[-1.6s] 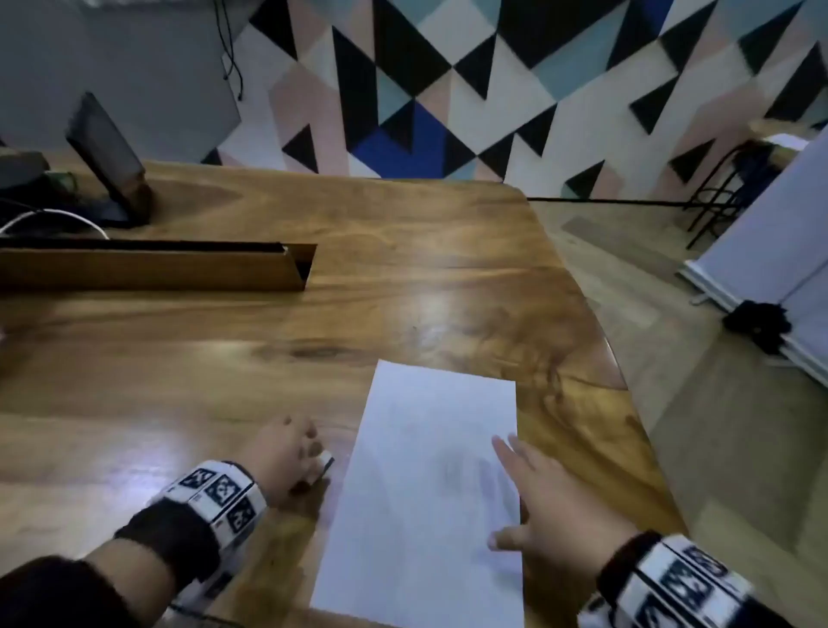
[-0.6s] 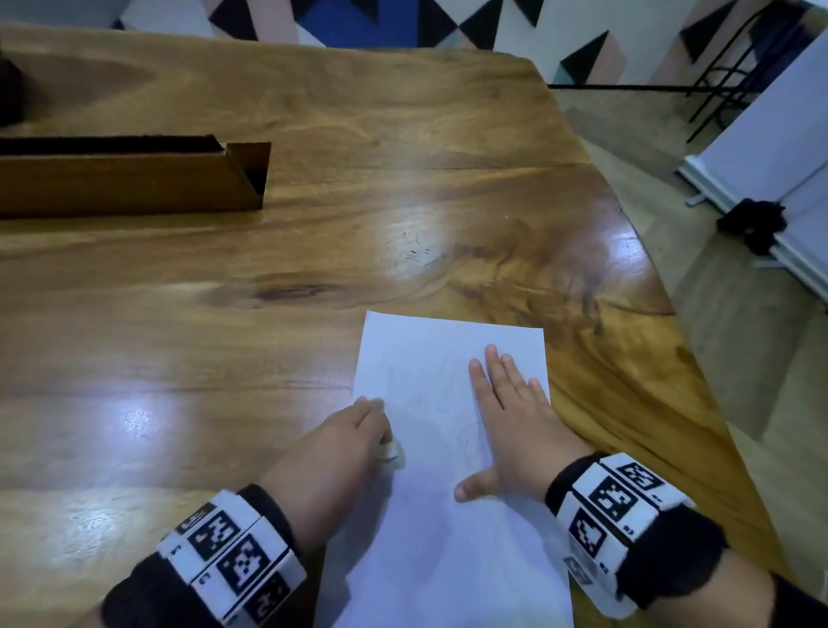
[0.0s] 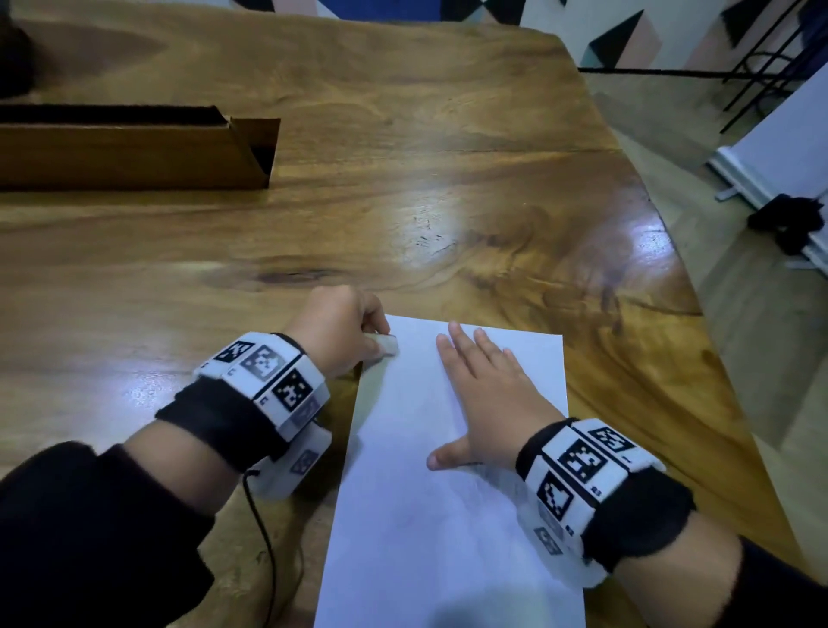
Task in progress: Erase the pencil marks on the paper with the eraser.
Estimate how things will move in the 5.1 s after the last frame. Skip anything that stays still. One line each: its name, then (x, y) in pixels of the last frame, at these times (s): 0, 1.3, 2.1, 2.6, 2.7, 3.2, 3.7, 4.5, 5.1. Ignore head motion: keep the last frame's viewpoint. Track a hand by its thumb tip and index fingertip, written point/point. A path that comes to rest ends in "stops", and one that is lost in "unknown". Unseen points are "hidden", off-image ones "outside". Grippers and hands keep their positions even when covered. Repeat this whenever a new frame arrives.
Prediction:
small white eraser: (386, 344) (380, 386) (390, 343) (378, 421) (387, 386) (402, 347) (408, 356) (419, 347) (428, 341)
left hand: (390, 345)/(388, 331) (387, 394)/(380, 383) (396, 342)/(392, 337) (387, 422)/(377, 417) (394, 392)/(388, 385) (403, 347)/(404, 342) (411, 365)/(405, 357) (416, 338)/(418, 337) (429, 330)/(427, 327)
right hand: (422, 459)/(436, 328) (411, 448)/(419, 324) (402, 449)/(415, 325) (403, 448)/(416, 325) (403, 448)/(416, 325) (402, 447)/(416, 323) (411, 448)/(432, 318) (409, 445)/(431, 317) (420, 447)/(451, 314)

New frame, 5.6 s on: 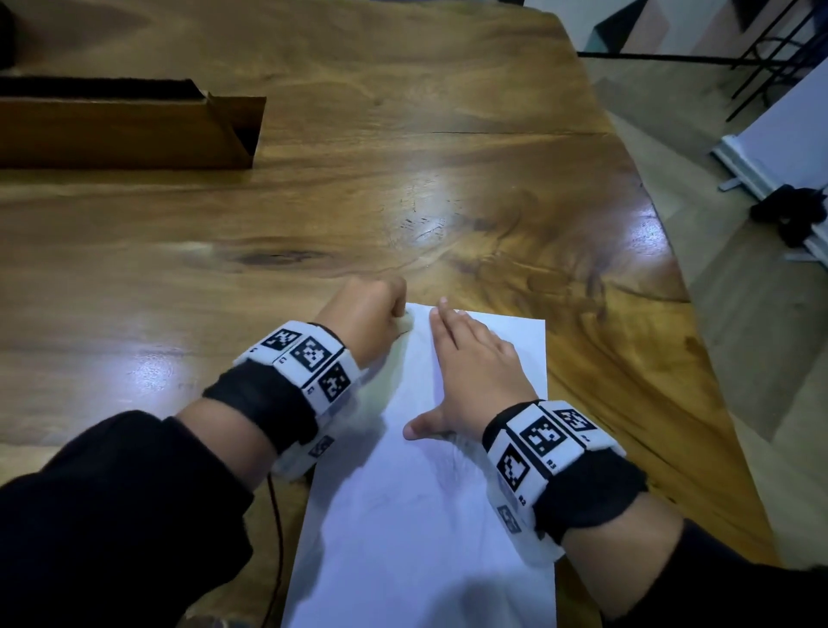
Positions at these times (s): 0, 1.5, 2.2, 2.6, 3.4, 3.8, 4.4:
small white eraser: (405, 321) (421, 344) (377, 386) (378, 355) (366, 440) (367, 423) (374, 417)
left hand: (409, 313)/(401, 313) (417, 338)/(415, 339) (379, 379)/(383, 373) (384, 349)/(390, 326) (379, 433)/(365, 431) (382, 423)/(367, 419) (384, 416)/(368, 418)
right hand: (398, 428)/(434, 298) (398, 428)/(433, 298) (412, 451)/(435, 313) (410, 458)/(400, 322) stops

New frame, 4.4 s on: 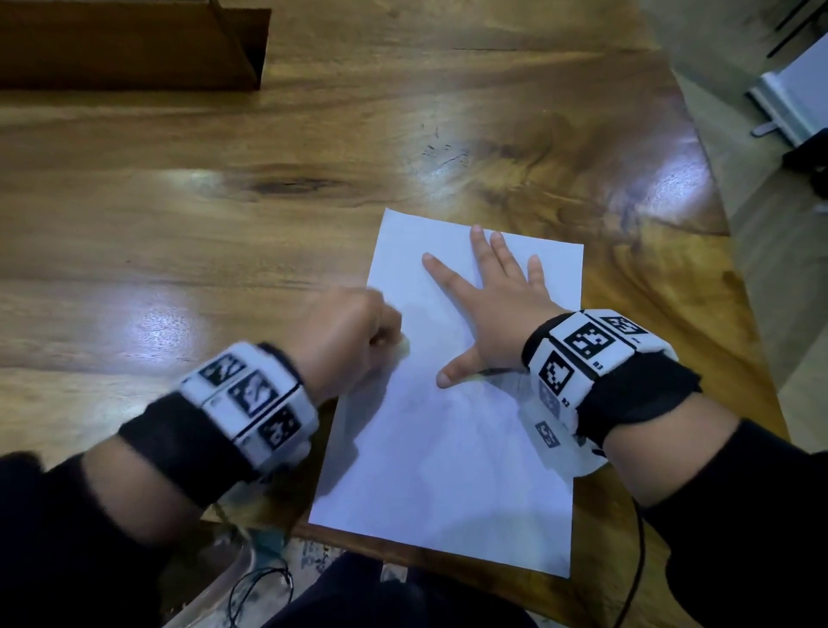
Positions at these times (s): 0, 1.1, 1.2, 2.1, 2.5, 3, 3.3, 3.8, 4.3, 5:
small white eraser: (400, 346) (425, 293) (428, 298) (435, 326) (434, 354) (435, 320) (418, 383) (381, 339) (394, 386) (375, 438)
left hand: (410, 344)/(393, 347) (420, 293)/(427, 291) (422, 291)/(427, 288) (431, 319)/(435, 315) (429, 337)/(434, 335) (433, 311)/(434, 311) (415, 366)/(422, 365) (382, 344)/(385, 328) (402, 388)/(381, 390) (386, 439)/(357, 442)
right hand: (434, 388)/(427, 253) (433, 388)/(450, 241) (433, 387)/(449, 242) (446, 389)/(464, 241) stops

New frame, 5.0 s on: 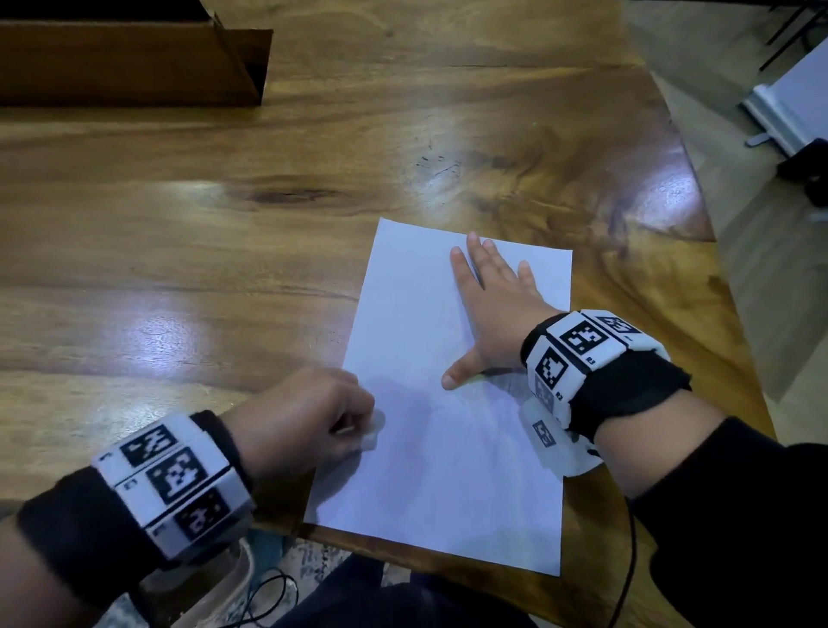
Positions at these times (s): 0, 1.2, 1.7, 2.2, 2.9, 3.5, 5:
small white eraser: (369, 438) (383, 368) (401, 368) (408, 425) (395, 384) (376, 436) (400, 414)
left hand: (380, 439)/(350, 442) (395, 372)/(372, 375) (406, 370)/(393, 373) (415, 434)/(389, 433) (401, 386)/(375, 398) (391, 428)/(371, 427) (408, 414)/(405, 413)
right hand: (439, 388)/(458, 247) (440, 391)/(446, 250) (439, 391)/(447, 250) (440, 391)/(448, 250) (439, 391)/(447, 250) (440, 391)/(446, 250) (460, 372)/(494, 243)

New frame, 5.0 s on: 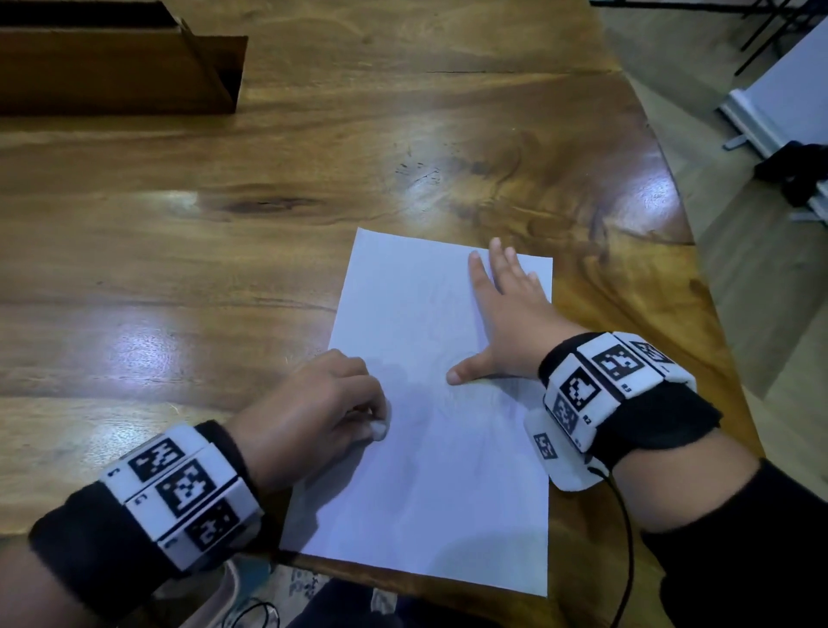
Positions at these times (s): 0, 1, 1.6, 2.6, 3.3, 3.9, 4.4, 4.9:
small white eraser: (378, 429) (431, 284) (440, 270) (441, 344) (435, 304) (443, 265) (445, 301) (423, 380)
white sheet of paper: (436, 390) (424, 405) stops
left hand: (386, 429)/(383, 428) (432, 286)/(435, 278) (444, 267)/(439, 258) (429, 346)/(427, 347) (439, 300)/(434, 296) (450, 262)/(448, 256) (444, 294)/(441, 296) (409, 374)/(404, 384)
right hand: (441, 382)/(474, 249) (434, 397)/(461, 261) (435, 397)/(457, 261) (433, 400)/(457, 261) (434, 399)/(457, 261) (433, 398)/(469, 259) stops

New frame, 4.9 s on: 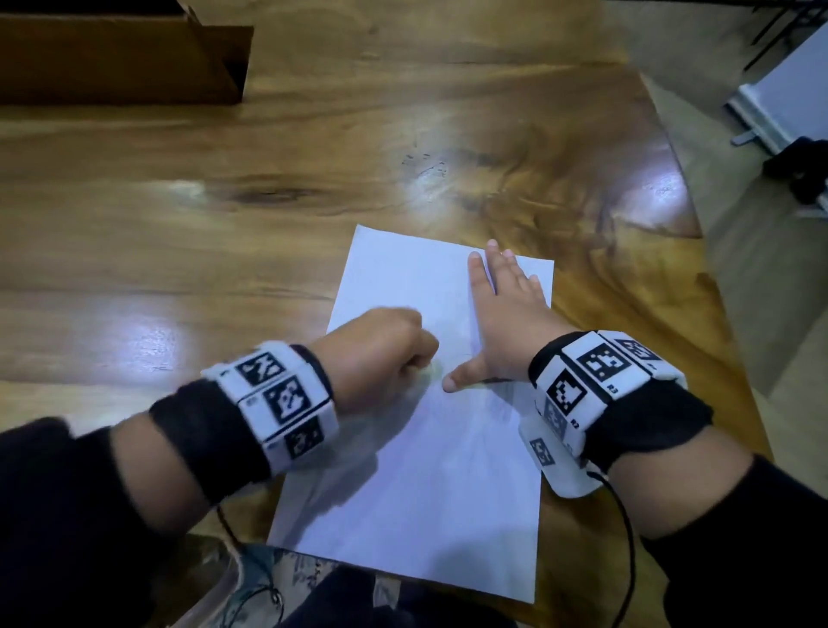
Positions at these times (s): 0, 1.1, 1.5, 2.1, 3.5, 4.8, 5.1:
small white eraser: (428, 370) (423, 324) (418, 349) (370, 437) (415, 380) (402, 466) (415, 438)
white sheet of paper: (431, 390) (425, 366) stops
left hand: (415, 364)/(410, 373) (424, 321)/(423, 312) (419, 336)/(416, 336) (352, 448)/(355, 452) (409, 384)/(401, 390) (402, 466)/(407, 469) (416, 430)/(406, 431)
right hand: (436, 390)/(475, 251) (435, 393)/(458, 252) stops

